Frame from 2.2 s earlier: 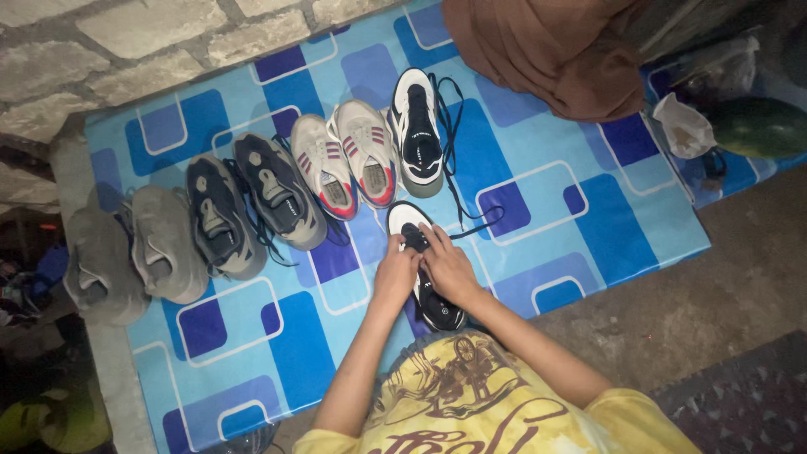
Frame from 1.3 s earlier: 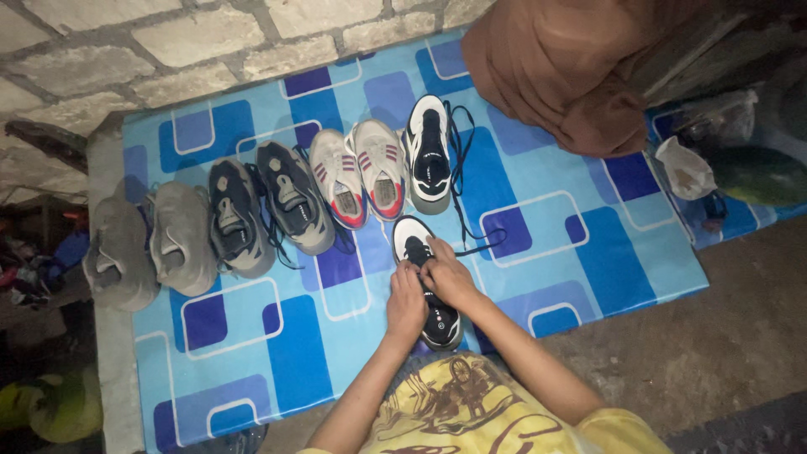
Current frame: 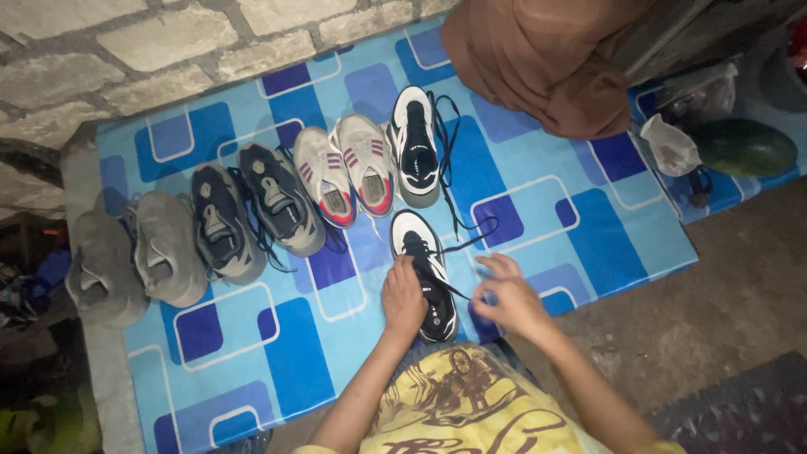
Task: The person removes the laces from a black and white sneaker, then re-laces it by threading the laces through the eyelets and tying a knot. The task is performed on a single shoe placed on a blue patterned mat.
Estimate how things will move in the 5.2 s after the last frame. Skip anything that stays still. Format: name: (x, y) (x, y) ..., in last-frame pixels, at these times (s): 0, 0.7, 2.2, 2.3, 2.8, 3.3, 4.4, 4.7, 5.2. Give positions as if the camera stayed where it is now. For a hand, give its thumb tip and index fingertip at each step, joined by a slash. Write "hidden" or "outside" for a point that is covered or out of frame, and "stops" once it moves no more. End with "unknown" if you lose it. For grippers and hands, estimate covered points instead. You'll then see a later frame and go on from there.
black shoelace: (444, 271) (445, 251) (444, 254) (446, 252) (461, 254) (450, 268) (479, 234) (482, 246) (454, 247)
left hand: (414, 295)/(408, 256) (432, 299)/(398, 254) (427, 303)/(426, 259) (426, 296)/(421, 249) (410, 292)/(408, 250) (413, 289)/(407, 254) (389, 284)/(386, 267) (397, 276)/(400, 272) (421, 287)/(420, 260)
right hand: (477, 305)/(478, 299) (445, 277)/(443, 262) (443, 274)/(444, 271) (440, 269)/(438, 266) (514, 256)/(508, 261) (501, 297)/(503, 299) (601, 145)/(603, 127) (589, 181)/(568, 183) (502, 216)/(498, 210)

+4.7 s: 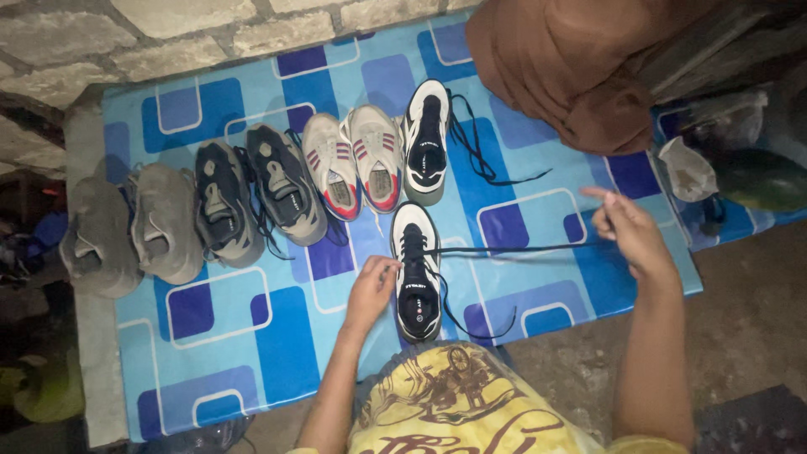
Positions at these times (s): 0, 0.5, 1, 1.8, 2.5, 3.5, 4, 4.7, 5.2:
black shoelace: (485, 250) (457, 248) (434, 260) (432, 258) (429, 256) (428, 264) (427, 267) (407, 268) (371, 295)
left hand: (395, 271)/(399, 266) (419, 284)/(420, 256) (415, 279)/(412, 271) (416, 283)/(413, 269) (414, 284)/(412, 269) (413, 276)/(414, 265) (416, 276)/(416, 267) (397, 306)/(393, 297) (282, 349)/(273, 346)
right hand: (604, 196)/(581, 194) (510, 222)/(506, 215) (431, 266)/(431, 260) (428, 276)/(429, 273) (430, 268)/(431, 267) (431, 270)/(428, 267) (429, 270)/(427, 269) (428, 285)/(411, 274) (445, 269)/(413, 271)

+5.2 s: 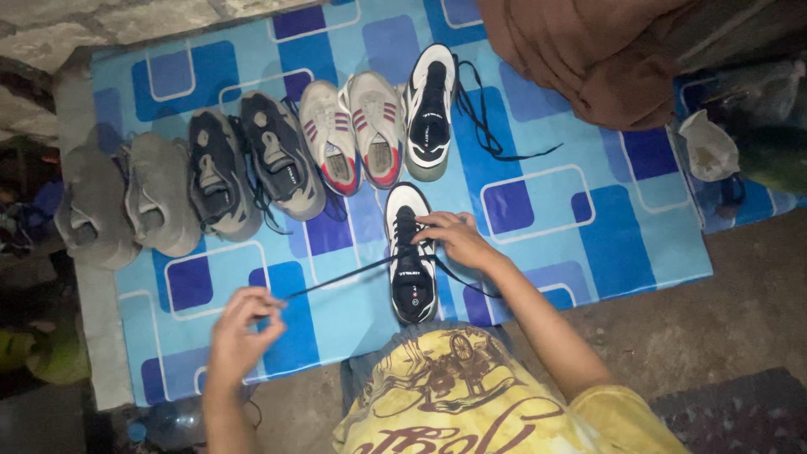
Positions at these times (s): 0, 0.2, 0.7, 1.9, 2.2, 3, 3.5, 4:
black shoelace: (372, 266) (347, 270) (398, 255) (392, 258) (392, 254) (406, 253) (418, 247) (424, 216)
left hand: (281, 317)/(273, 314) (223, 322)/(213, 324) (375, 274)/(377, 264) (382, 301)/(377, 309) (387, 274)/(376, 274) (381, 275)/(380, 276) (358, 276)/(352, 278) (400, 263)/(395, 250)
right hand: (449, 242)/(415, 243) (450, 243)/(416, 244) (420, 267)/(432, 253) (412, 274)/(429, 269) (415, 270)/(424, 266) (450, 257)/(449, 258) (503, 219)/(494, 229) (495, 178)/(482, 161)

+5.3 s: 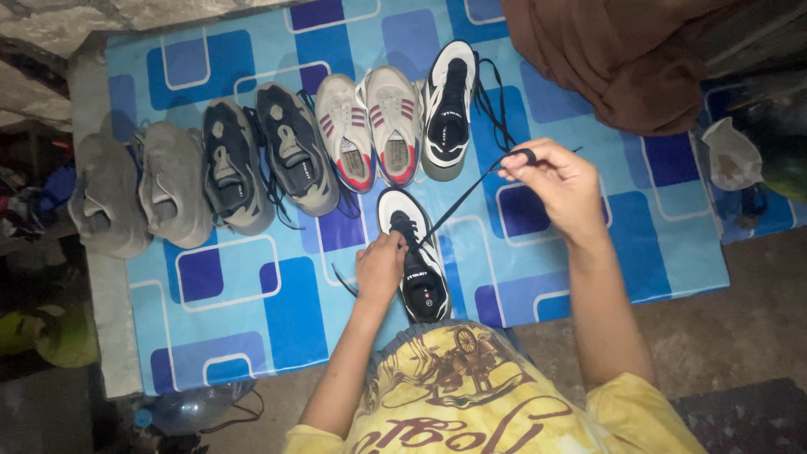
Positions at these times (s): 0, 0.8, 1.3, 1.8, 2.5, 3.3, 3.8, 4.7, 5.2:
black shoelace: (448, 214) (426, 248) (424, 246) (426, 242) (424, 245) (424, 244) (383, 283) (366, 274) (386, 255)
left hand: (406, 250)/(401, 244) (421, 271)/(418, 258) (402, 260)/(397, 248) (407, 247)/(410, 243) (420, 271)/(417, 262) (421, 271)/(420, 267) (329, 339)/(323, 334) (302, 316)/(293, 313) (401, 265)/(394, 256)
right hand: (516, 171)/(513, 163) (438, 254)/(436, 244) (435, 253)/(433, 244) (434, 252)/(435, 246) (434, 254)/(437, 246) (432, 275)/(439, 239) (436, 273)/(441, 237) (434, 266)/(438, 252) (421, 268)/(428, 260)

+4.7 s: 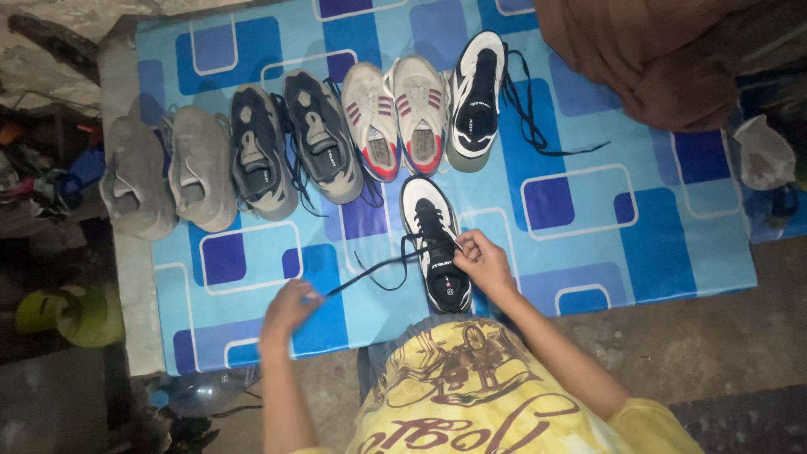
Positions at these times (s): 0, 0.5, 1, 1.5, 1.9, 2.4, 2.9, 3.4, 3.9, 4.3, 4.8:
black and white sneaker: (436, 245) (424, 246) (426, 243) (423, 246) (419, 247) (418, 255) (418, 255) (414, 239) stops
black shoelace: (385, 264) (409, 242) (412, 236) (404, 261) (392, 276) (397, 245) (402, 236) (410, 208) (394, 213) stops
left hand: (321, 302)/(311, 299) (423, 253)/(416, 244) (406, 241)/(405, 227) (406, 247)/(401, 243) (396, 255)/(390, 255) (387, 254)/(386, 252) (398, 216)/(412, 211) (414, 250)/(396, 239) (413, 243)/(404, 240) (413, 246)/(403, 241) (411, 242)/(396, 233)
right hand: (455, 256)/(459, 243) (442, 258)/(449, 250) (437, 252)/(436, 237) (436, 286)/(433, 281) (443, 302)/(427, 290) (408, 248)/(407, 238) (398, 258)/(397, 258) (410, 221)/(400, 212) (400, 224)/(394, 218) (401, 226)/(393, 222) (414, 242)/(416, 232)

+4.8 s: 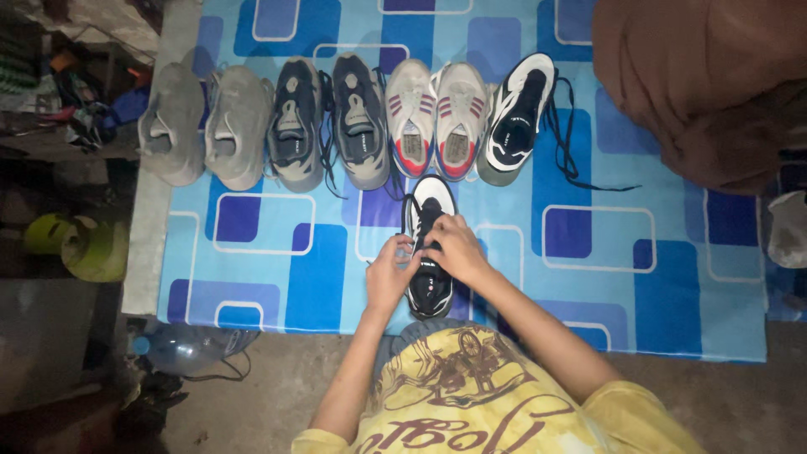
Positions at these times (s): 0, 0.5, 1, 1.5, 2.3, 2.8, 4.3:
black and white sneaker: (430, 247) (435, 249) (436, 249) (437, 249) (443, 255) (446, 254) (449, 254)
black shoelace: (414, 227) (421, 232) (454, 262) (432, 246) (440, 255) (443, 256) (484, 255)
left hand: (422, 254)/(409, 241) (421, 252)/(408, 240) (423, 251)/(415, 240) (424, 252)/(421, 239) (432, 289)/(437, 274) (435, 287)/(437, 273) (425, 296)/(440, 289)
right hand: (425, 255)/(430, 245) (442, 281)/(452, 276) (539, 290)/(543, 291) (433, 277)/(440, 269) (464, 292)/(453, 277) (458, 295)/(459, 289) (534, 200)/(522, 206)

